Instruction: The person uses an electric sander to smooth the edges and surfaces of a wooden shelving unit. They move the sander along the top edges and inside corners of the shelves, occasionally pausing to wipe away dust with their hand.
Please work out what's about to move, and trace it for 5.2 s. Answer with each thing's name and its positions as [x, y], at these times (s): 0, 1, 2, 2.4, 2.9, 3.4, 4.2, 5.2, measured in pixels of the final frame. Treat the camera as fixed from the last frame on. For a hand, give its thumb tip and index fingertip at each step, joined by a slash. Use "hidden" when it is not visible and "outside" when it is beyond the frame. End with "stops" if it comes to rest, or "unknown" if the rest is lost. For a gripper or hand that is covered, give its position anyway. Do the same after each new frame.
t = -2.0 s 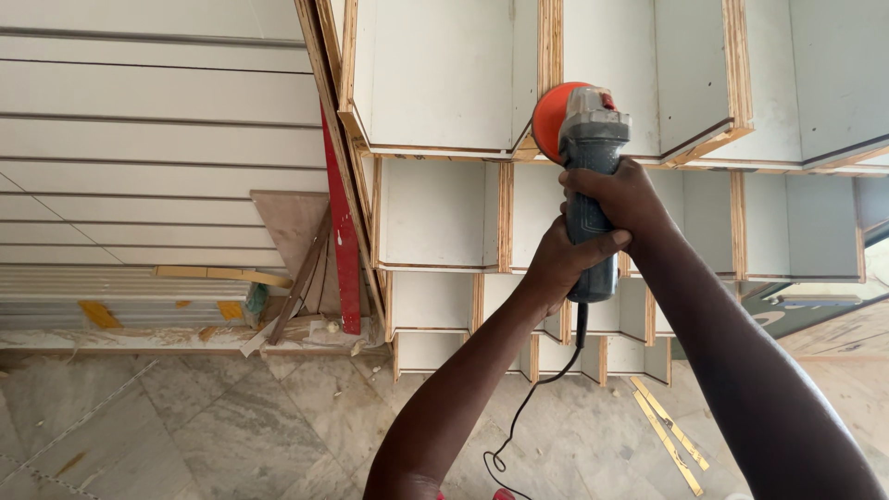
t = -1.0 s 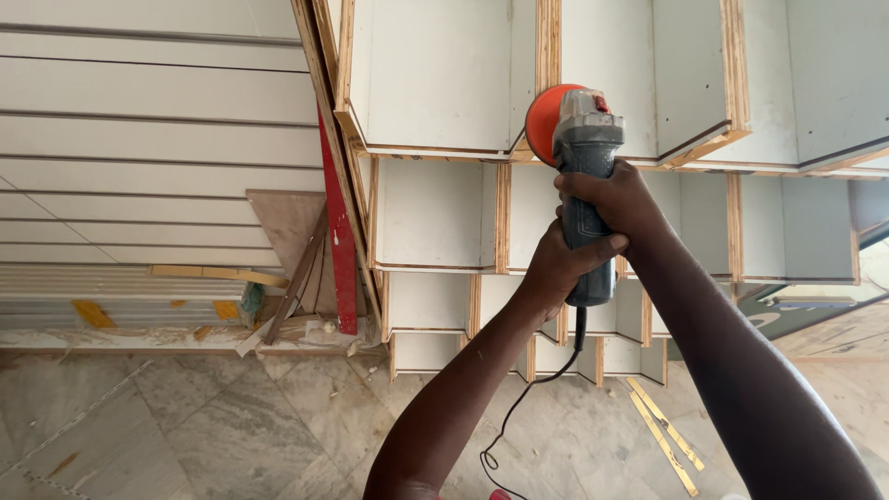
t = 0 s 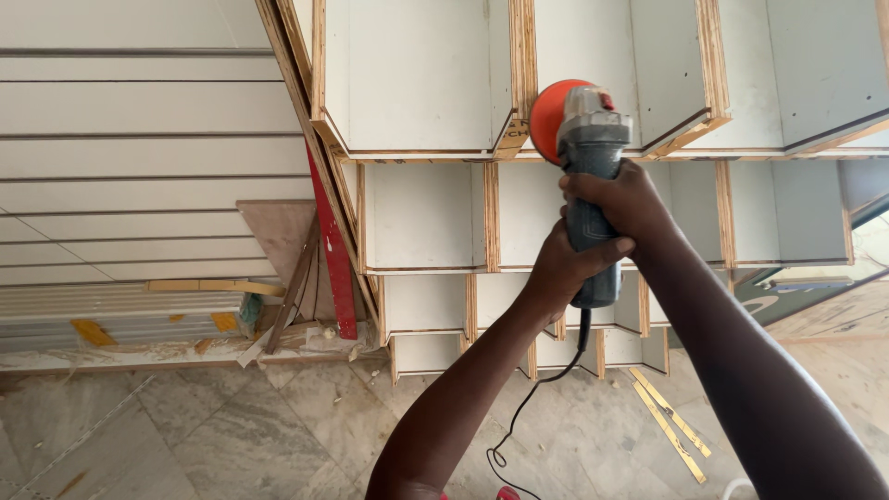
electric sander with orange disc: [593, 171] [650, 169] [583, 166] [633, 167] [593, 169] [624, 179] outside [865, 200]
left hand: [626, 248]/[611, 225] [686, 259]/[661, 229] [621, 239]/[601, 215] [670, 249]/[650, 226] [627, 247]/[611, 227] [660, 254]/[643, 234] [572, 118]/[533, 125] [780, 219]/[767, 234]
right hand: [569, 183]/[574, 184] [625, 185]/[631, 180] [560, 179]/[566, 174] [615, 178]/[614, 178] [570, 183]/[576, 180] [603, 190]/[607, 191] outside [849, 213]/[833, 190]

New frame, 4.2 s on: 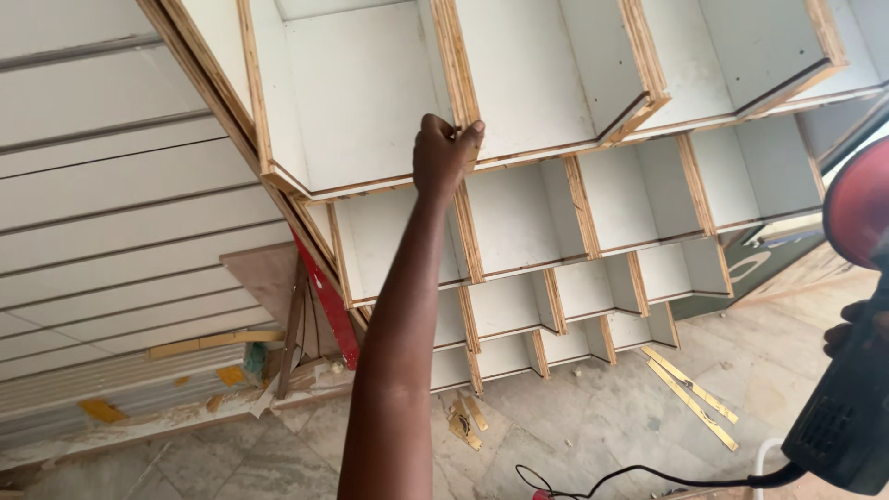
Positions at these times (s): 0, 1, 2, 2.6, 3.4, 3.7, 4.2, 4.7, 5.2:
electric sander with orange disc: [864, 312] [736, 147] [700, 149] [688, 155] [710, 149] [701, 150] [731, 141] [704, 145] [726, 143]
left hand: [483, 121]/[452, 134] [676, 179]/[680, 194] [724, 173]/[714, 194] [705, 180]/[704, 197] [728, 174]/[724, 195] [720, 172]/[720, 194] [754, 160]/[743, 185] [727, 165]/[724, 189] [752, 166]/[736, 184]
right hand: [830, 301]/[827, 279] [723, 162]/[712, 144] [674, 161]/[680, 162] [666, 169]/[671, 169] [687, 165]/[684, 164] [681, 167]/[681, 166] [709, 154]/[706, 152] [684, 161]/[684, 160] [708, 159]/[701, 156]

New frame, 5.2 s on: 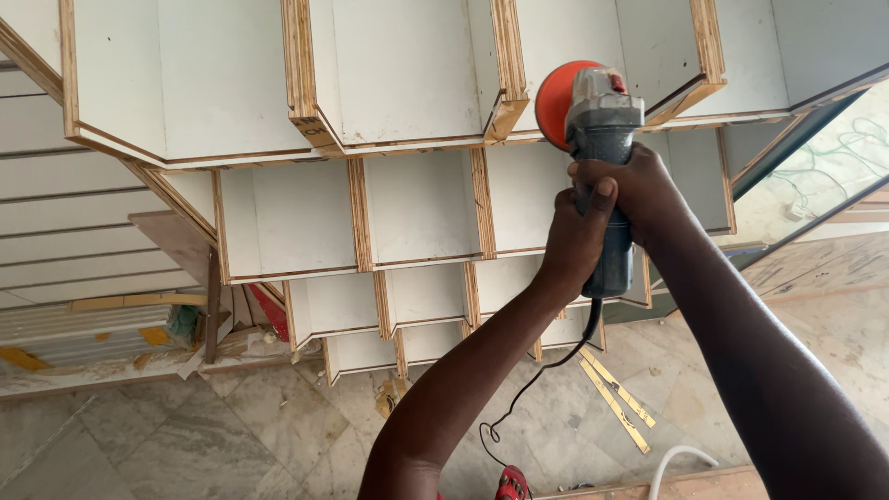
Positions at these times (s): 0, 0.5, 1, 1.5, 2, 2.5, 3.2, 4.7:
electric sander with orange disc: [601, 157] [563, 166] [567, 177] [604, 197] [561, 183] [664, 189] outside [801, 181]
left hand: [609, 185]/[617, 201] [569, 191]/[590, 211] [577, 202]/[586, 219] [616, 231]/[601, 235] [568, 213]/[571, 221] [645, 231]/[641, 232] [519, 76]/[493, 83] [661, 233]/[653, 203]
right hand: [579, 171]/[582, 168] [541, 180]/[548, 180] [546, 190]/[554, 186] [582, 210]/[586, 204] [536, 199]/[547, 189] [643, 204]/[644, 193] [854, 205]/[859, 176] [763, 191]/[773, 165]

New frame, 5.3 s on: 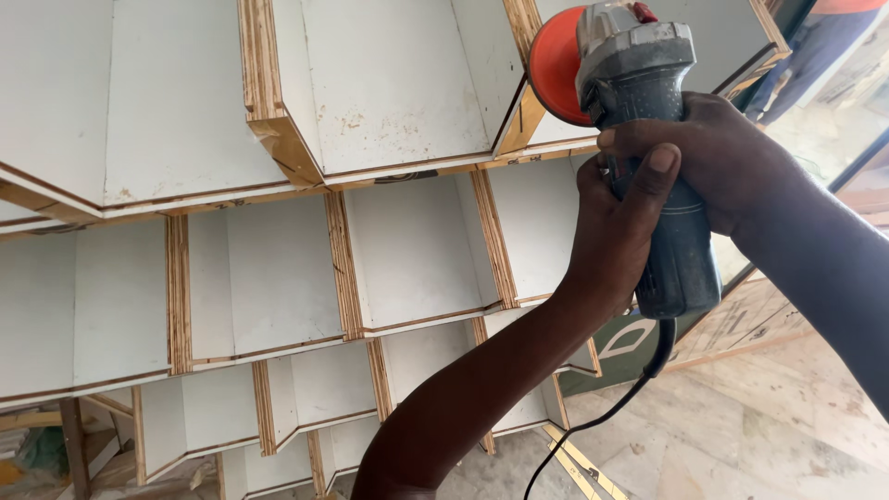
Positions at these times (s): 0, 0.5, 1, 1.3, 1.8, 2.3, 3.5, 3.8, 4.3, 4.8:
electric sander with orange disc: [649, 136] [653, 148] [639, 147] [640, 144] [651, 139] [660, 141] [658, 137] [672, 135] [660, 128] [644, 130]
left hand: [664, 159]/[650, 152] [669, 166]/[662, 168] [651, 167]/[636, 164] [654, 163]/[658, 169] [670, 154]/[682, 164] [673, 155]/[688, 164] [674, 153]/[651, 152] [697, 148]/[669, 152] [688, 146]/[670, 148] [668, 142]/[658, 143]
right hand: [622, 140]/[619, 147] [624, 155]/[622, 154] [615, 152]/[611, 158] [614, 149]/[610, 154] [626, 143]/[624, 147] [634, 141]/[634, 147] [631, 143]/[628, 141] [652, 138]/[646, 140] [635, 139]/[633, 133] [617, 141]/[618, 140]

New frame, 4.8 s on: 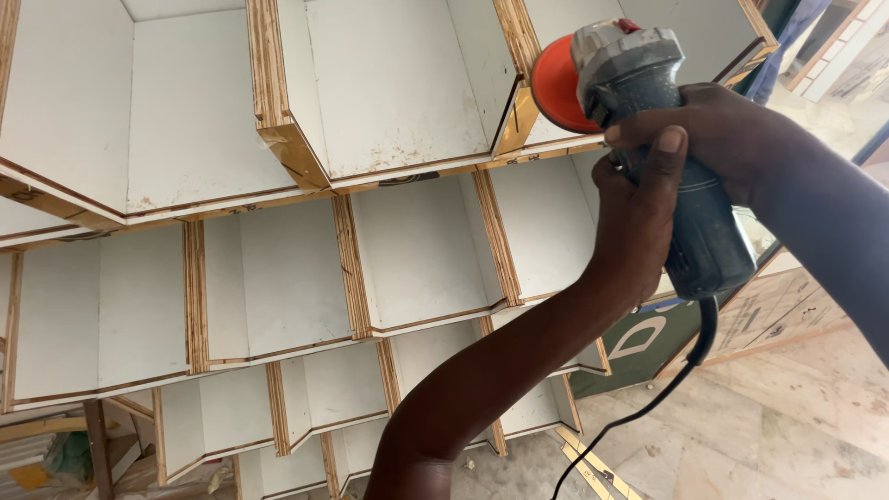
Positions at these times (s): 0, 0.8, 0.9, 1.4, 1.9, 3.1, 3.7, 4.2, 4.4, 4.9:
electric sander with orange disc: [649, 128] [660, 136] [673, 141] [686, 176] [698, 180] [878, 246] [864, 200] outside [880, 205] [845, 201]
left hand: [675, 137]/[663, 140] [695, 150]/[690, 155] [711, 154]/[693, 162] [742, 214]/[706, 196] [759, 219]/[702, 203] outside outside outside outside outside
right hand: [623, 140]/[623, 139] [635, 146]/[639, 155] [645, 151]/[651, 158] [665, 178]/[678, 182] [673, 184]/[686, 191] [855, 234]/[830, 230] [862, 208]/[830, 188] outside/[863, 187] [884, 197]/[848, 190] [854, 202]/[823, 182]

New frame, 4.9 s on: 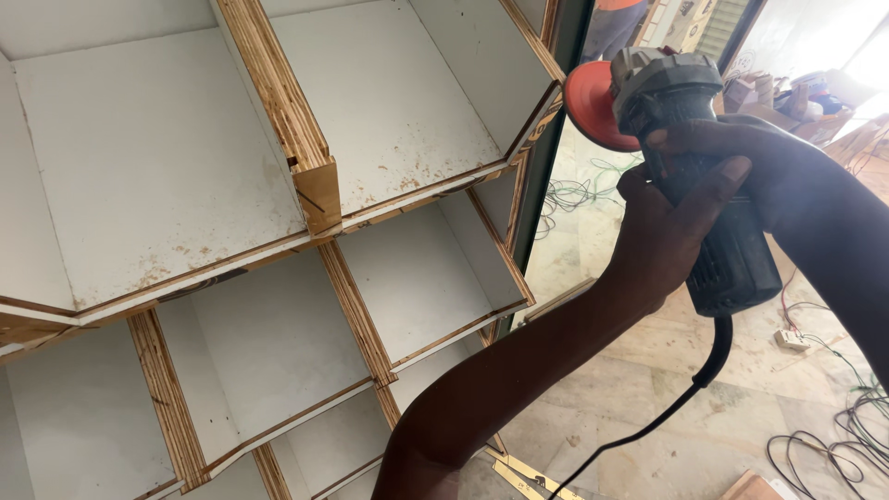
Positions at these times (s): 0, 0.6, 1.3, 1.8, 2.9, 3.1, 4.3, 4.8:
electric sander with orange disc: [683, 153] [688, 152] [696, 147] [692, 153] [736, 223] [717, 270] [474, 438] [440, 426]
left hand: [738, 168]/[732, 171] [741, 178]/[735, 181] [747, 174]/[737, 176] [742, 175]/[736, 178] [779, 284]/[727, 248] [741, 322]/[686, 288] [471, 479]/[469, 450] [433, 461]/[435, 438]
right hand: [693, 149]/[667, 135] [700, 159]/[673, 146] [710, 148]/[681, 135] [705, 153]/[677, 136] [726, 230]/[705, 217] [700, 290]/[692, 270] [447, 458]/[469, 437] [410, 442]/[439, 415]

